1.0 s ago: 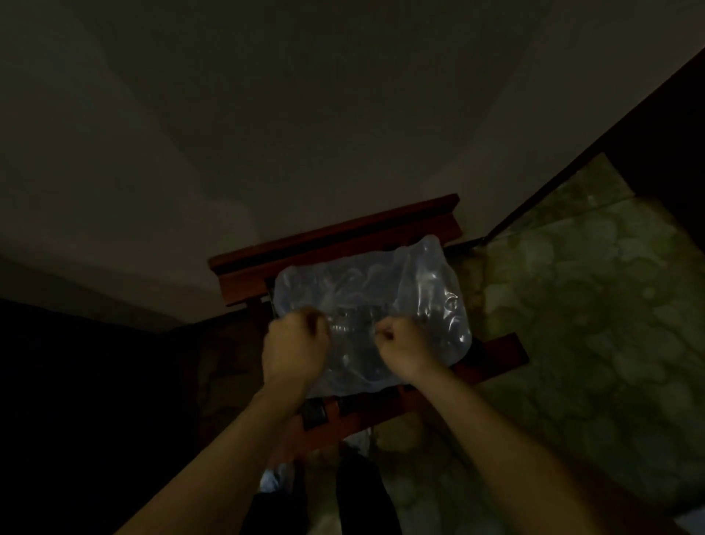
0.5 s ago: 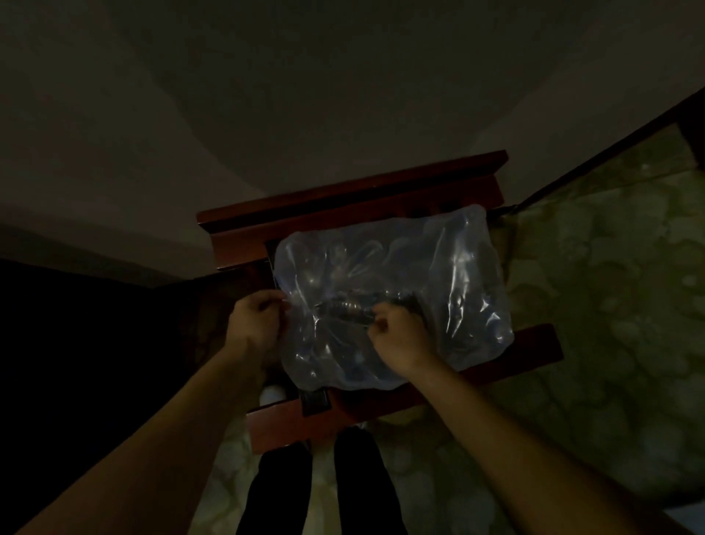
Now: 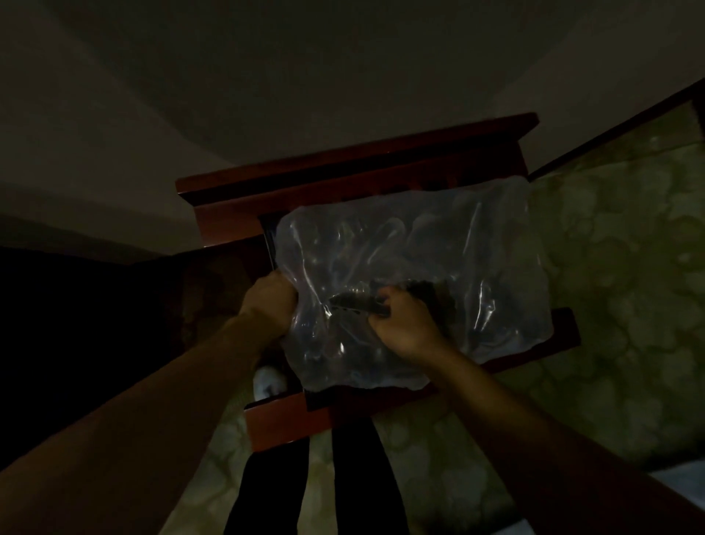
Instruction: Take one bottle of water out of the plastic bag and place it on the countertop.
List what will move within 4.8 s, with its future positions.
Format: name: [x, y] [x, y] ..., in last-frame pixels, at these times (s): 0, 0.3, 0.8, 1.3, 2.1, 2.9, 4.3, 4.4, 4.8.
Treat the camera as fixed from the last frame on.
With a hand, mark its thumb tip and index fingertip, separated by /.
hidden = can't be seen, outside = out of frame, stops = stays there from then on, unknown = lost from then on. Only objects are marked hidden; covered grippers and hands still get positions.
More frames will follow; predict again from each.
clear water bottle with white cap: [355, 300] [357, 305] [328, 303] [260, 332] [59, 395] hidden hidden hidden hidden
translucent plastic bag: [412, 283] [409, 283] [402, 288] [403, 295] [373, 347] hidden hidden hidden hidden
left hand: [287, 304]/[288, 293] [287, 312]/[284, 303] [282, 300]/[287, 286] [224, 332]/[220, 314] [115, 347]/[92, 293] unknown
right hand: [368, 311]/[367, 299] [368, 309]/[368, 296] [377, 304]/[380, 299] [400, 308]/[407, 319] [204, 380]/[222, 260] unknown

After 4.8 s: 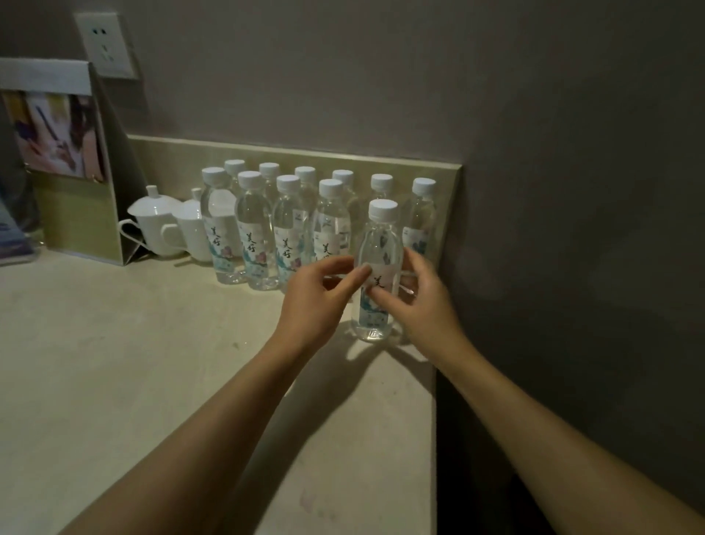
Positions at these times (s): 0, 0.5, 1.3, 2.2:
clear water bottle with white cap: [378, 272] [376, 271] [375, 251] [373, 249]
left hand: [368, 266]/[366, 254] [361, 312]/[355, 302] [356, 282]/[356, 291] [356, 277]/[357, 287]
right hand: [369, 288]/[386, 248] [363, 315]/[376, 293] [362, 290]/[381, 279] [358, 286]/[378, 276]

